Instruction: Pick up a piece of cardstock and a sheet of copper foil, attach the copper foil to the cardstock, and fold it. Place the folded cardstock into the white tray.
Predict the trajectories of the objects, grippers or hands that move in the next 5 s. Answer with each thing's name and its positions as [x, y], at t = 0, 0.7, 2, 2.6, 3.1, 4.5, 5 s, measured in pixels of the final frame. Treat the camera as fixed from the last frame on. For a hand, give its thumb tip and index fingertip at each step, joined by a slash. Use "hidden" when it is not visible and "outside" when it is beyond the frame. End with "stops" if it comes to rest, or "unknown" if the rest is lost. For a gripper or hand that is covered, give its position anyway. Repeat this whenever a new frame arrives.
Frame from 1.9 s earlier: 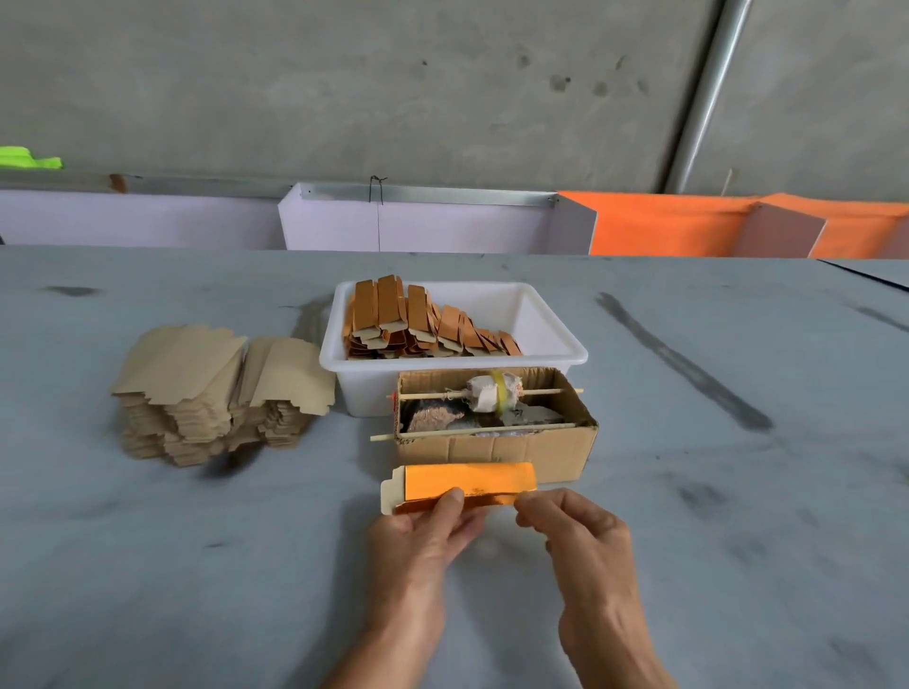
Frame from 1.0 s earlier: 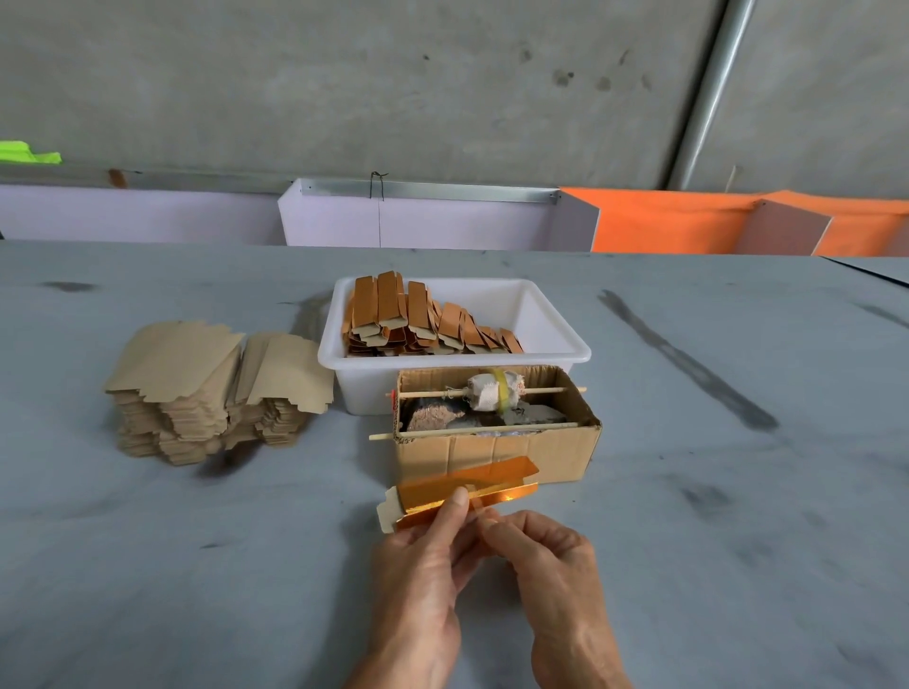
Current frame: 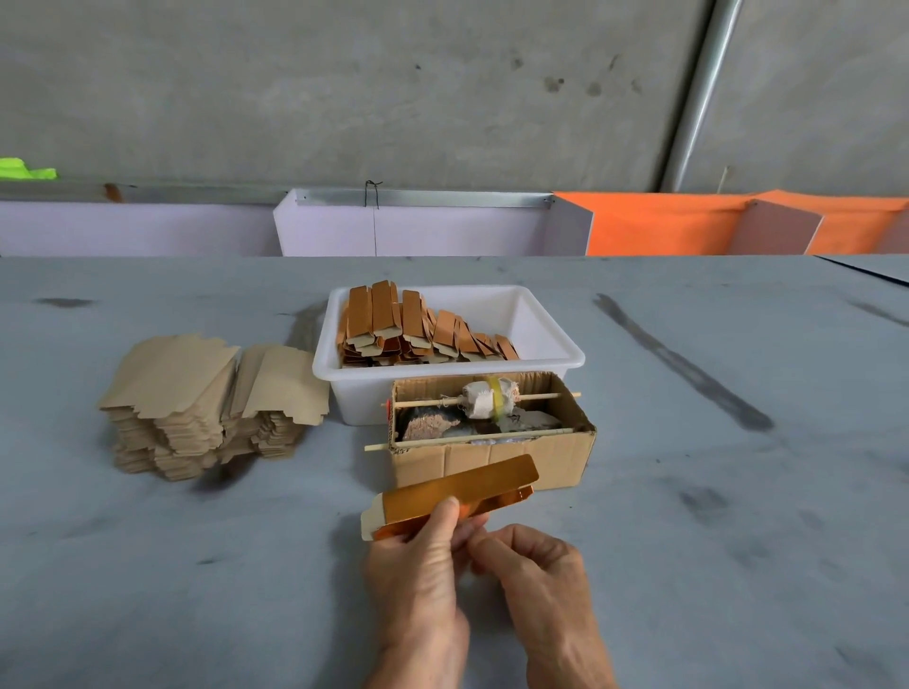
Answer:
copper foil cardstock sleeve: [452, 496] [458, 494] [482, 501] [476, 504] [466, 408] [441, 323] [441, 324]
left hand: [451, 498]/[447, 492] [459, 493]/[443, 495] [475, 513]/[466, 515] [444, 512]/[440, 514] [418, 446]/[412, 439] [374, 337]/[382, 322] [278, 433]/[284, 400]
right hand: [464, 539]/[460, 570] [467, 521]/[468, 548] [480, 514]/[499, 513] [500, 500]/[516, 509] [449, 432]/[460, 436] [463, 313]/[456, 321] [256, 366]/[279, 363]

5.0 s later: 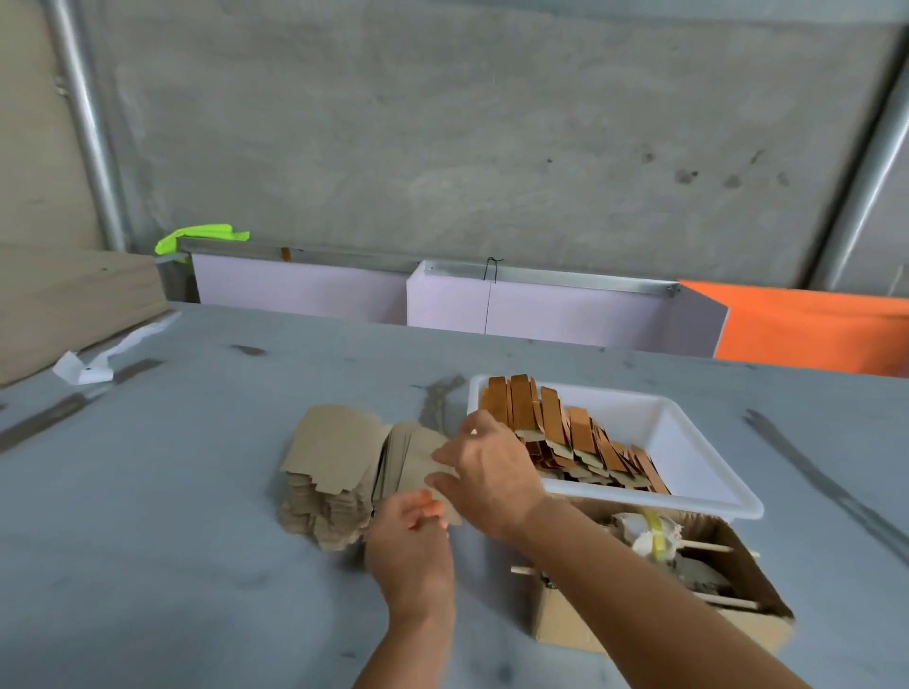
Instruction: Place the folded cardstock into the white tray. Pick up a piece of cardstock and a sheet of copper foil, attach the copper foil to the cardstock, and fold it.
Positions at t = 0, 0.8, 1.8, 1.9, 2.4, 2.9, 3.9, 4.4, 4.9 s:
copper foil cardstock sleeve: hidden [417, 470] [605, 627] [633, 653] outside outside outside outside outside
left hand: [426, 530]/[438, 497] [355, 567]/[358, 532] [540, 590]/[544, 583] [569, 638]/[582, 635] outside outside outside outside outside/[602, 670]
right hand: [422, 462]/[436, 457] [441, 574]/[430, 556] [655, 607]/[658, 615] [690, 655]/[702, 669] outside outside outside outside outside

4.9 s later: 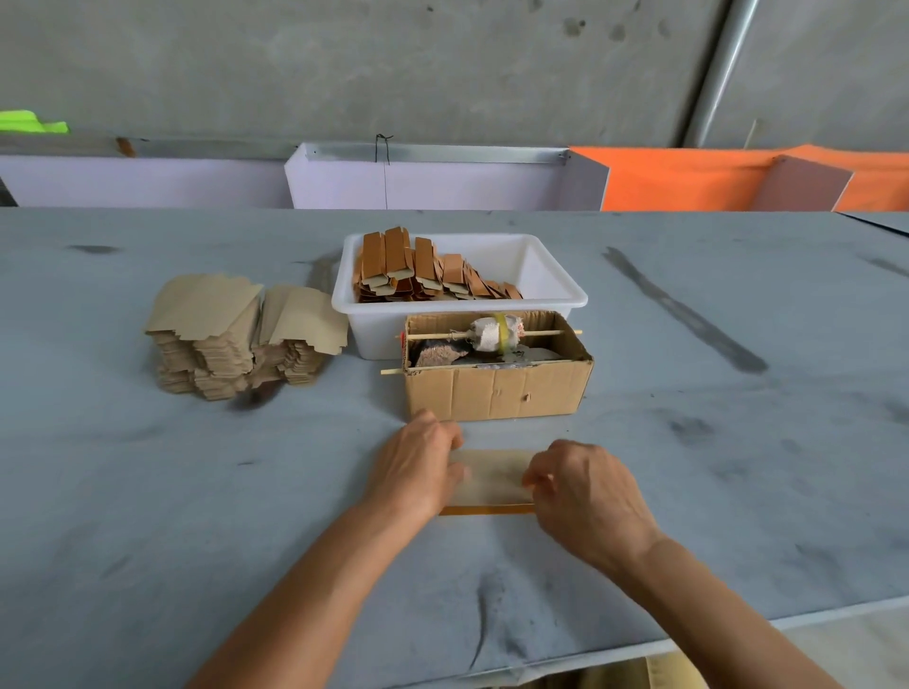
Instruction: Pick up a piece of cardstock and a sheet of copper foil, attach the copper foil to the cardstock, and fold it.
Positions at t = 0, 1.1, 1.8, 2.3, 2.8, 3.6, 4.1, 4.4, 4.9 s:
copper foil cardstock sleeve: [491, 482] [481, 487] [481, 494] [481, 492] [485, 497] [484, 417] [493, 387] [484, 372] [489, 338]
left hand: [468, 457]/[461, 429] [464, 472]/[469, 452] [459, 449]/[475, 448] [457, 454]/[466, 456] [462, 476]/[465, 454] [460, 428]/[453, 416] [464, 394]/[449, 403] [451, 376]/[450, 383] [462, 355]/[459, 355]
right hand: [543, 463]/[519, 463] [502, 441]/[485, 435] [530, 479]/[516, 485] [517, 482]/[497, 482] [506, 534]/[500, 493] [539, 401]/[537, 394] [535, 394]/[522, 397] [521, 381]/[513, 387] [532, 357]/[527, 361]

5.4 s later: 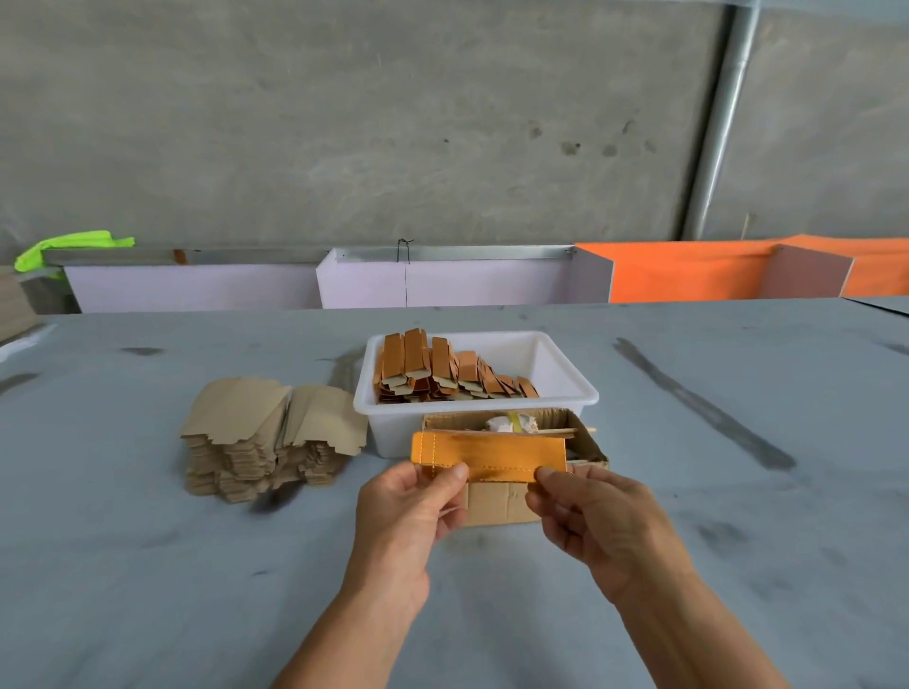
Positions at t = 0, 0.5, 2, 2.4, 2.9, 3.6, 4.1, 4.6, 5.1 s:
copper foil cardstock sleeve: [490, 456] [494, 466] [521, 521] [524, 529] [521, 531] [521, 533] [530, 533] [513, 532] [509, 527]
left hand: [465, 467]/[464, 467] [468, 476]/[437, 448] [469, 589]/[509, 541] [492, 527]/[513, 548] [511, 549]/[491, 521] [508, 543]/[500, 530] [500, 560]/[490, 515] [507, 549]/[485, 541] [487, 533]/[484, 536]
right hand: [531, 476]/[536, 477] [536, 480]/[575, 442] [533, 540]/[526, 530] [526, 544]/[527, 542] [513, 556]/[518, 554] [517, 547]/[532, 560] [545, 538]/[551, 541] [522, 549]/[528, 552] [526, 543]/[522, 551]

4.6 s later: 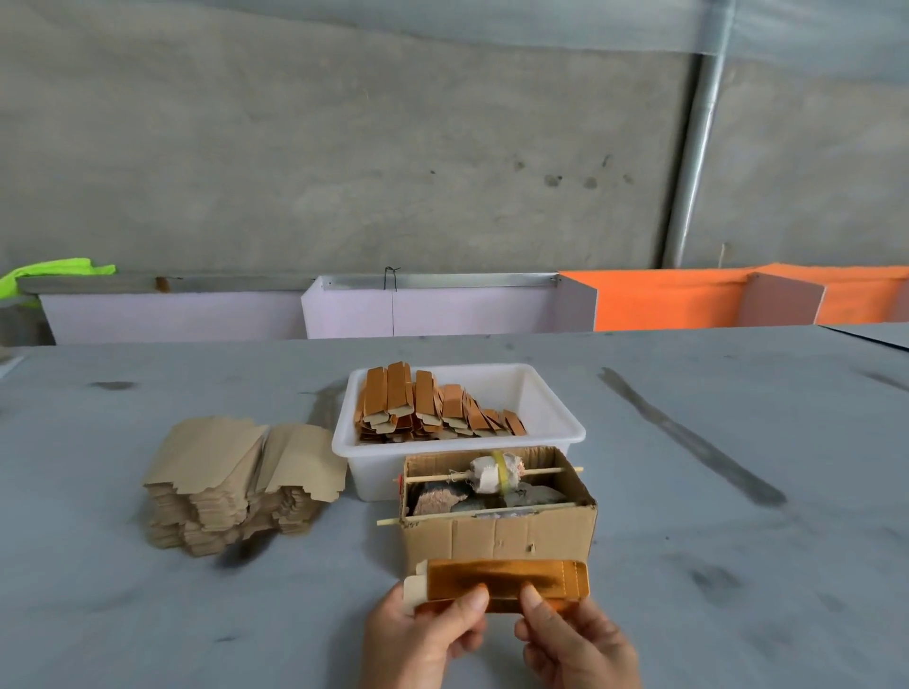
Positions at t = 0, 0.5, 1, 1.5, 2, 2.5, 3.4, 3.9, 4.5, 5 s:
copper foil cardstock sleeve: [498, 585] [494, 579] [488, 577] [491, 585] [489, 581] [496, 576] [474, 575] [471, 580] [461, 555] [463, 560]
left hand: [492, 605]/[468, 595] [471, 587]/[468, 590] [488, 597]/[469, 592] unknown
right hand: [508, 605]/[514, 608] [512, 598]/[508, 607] [495, 632]/[492, 597] [246, 595]/[272, 565] [490, 617]/[495, 610] [500, 608]/[507, 596] [509, 592]/[507, 599] [510, 594]/[510, 603] [559, 528]/[556, 550] [519, 475]/[538, 477]

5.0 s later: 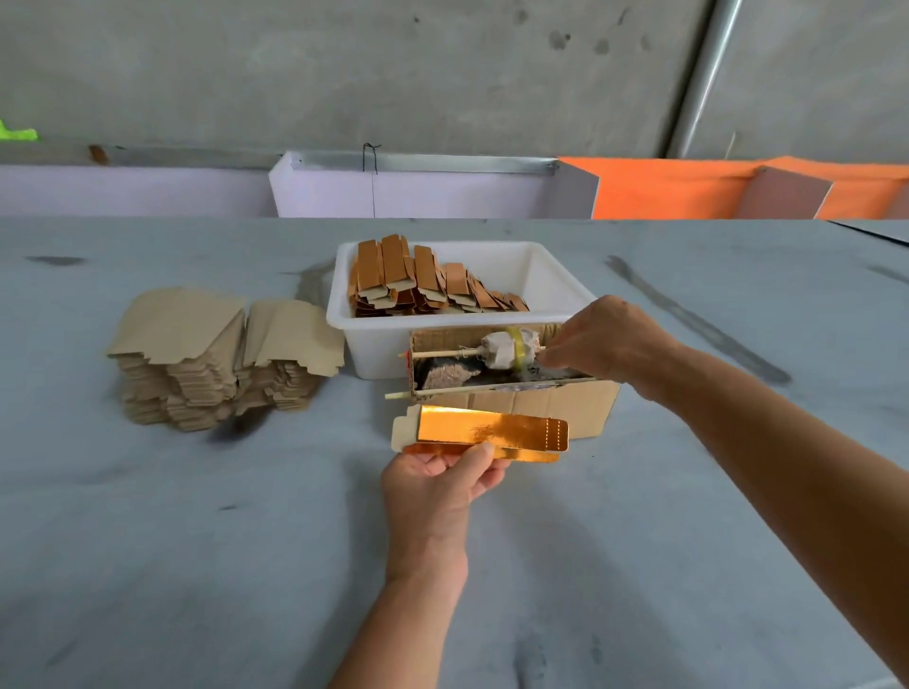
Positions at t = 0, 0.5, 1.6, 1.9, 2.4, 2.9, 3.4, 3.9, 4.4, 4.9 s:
copper foil cardstock sleeve: [483, 433] [478, 435] [482, 436] [488, 433] [497, 436] [496, 435] [494, 436] [493, 436] [473, 437] [464, 439]
right hand: [541, 349]/[559, 353] [521, 373]/[545, 360] [523, 374]/[534, 359] [542, 368]/[544, 356] [536, 361]/[542, 356] [534, 388]/[547, 377] [536, 399]/[550, 393] [537, 398]/[551, 396] [537, 416]/[546, 418] [546, 416]/[551, 414]

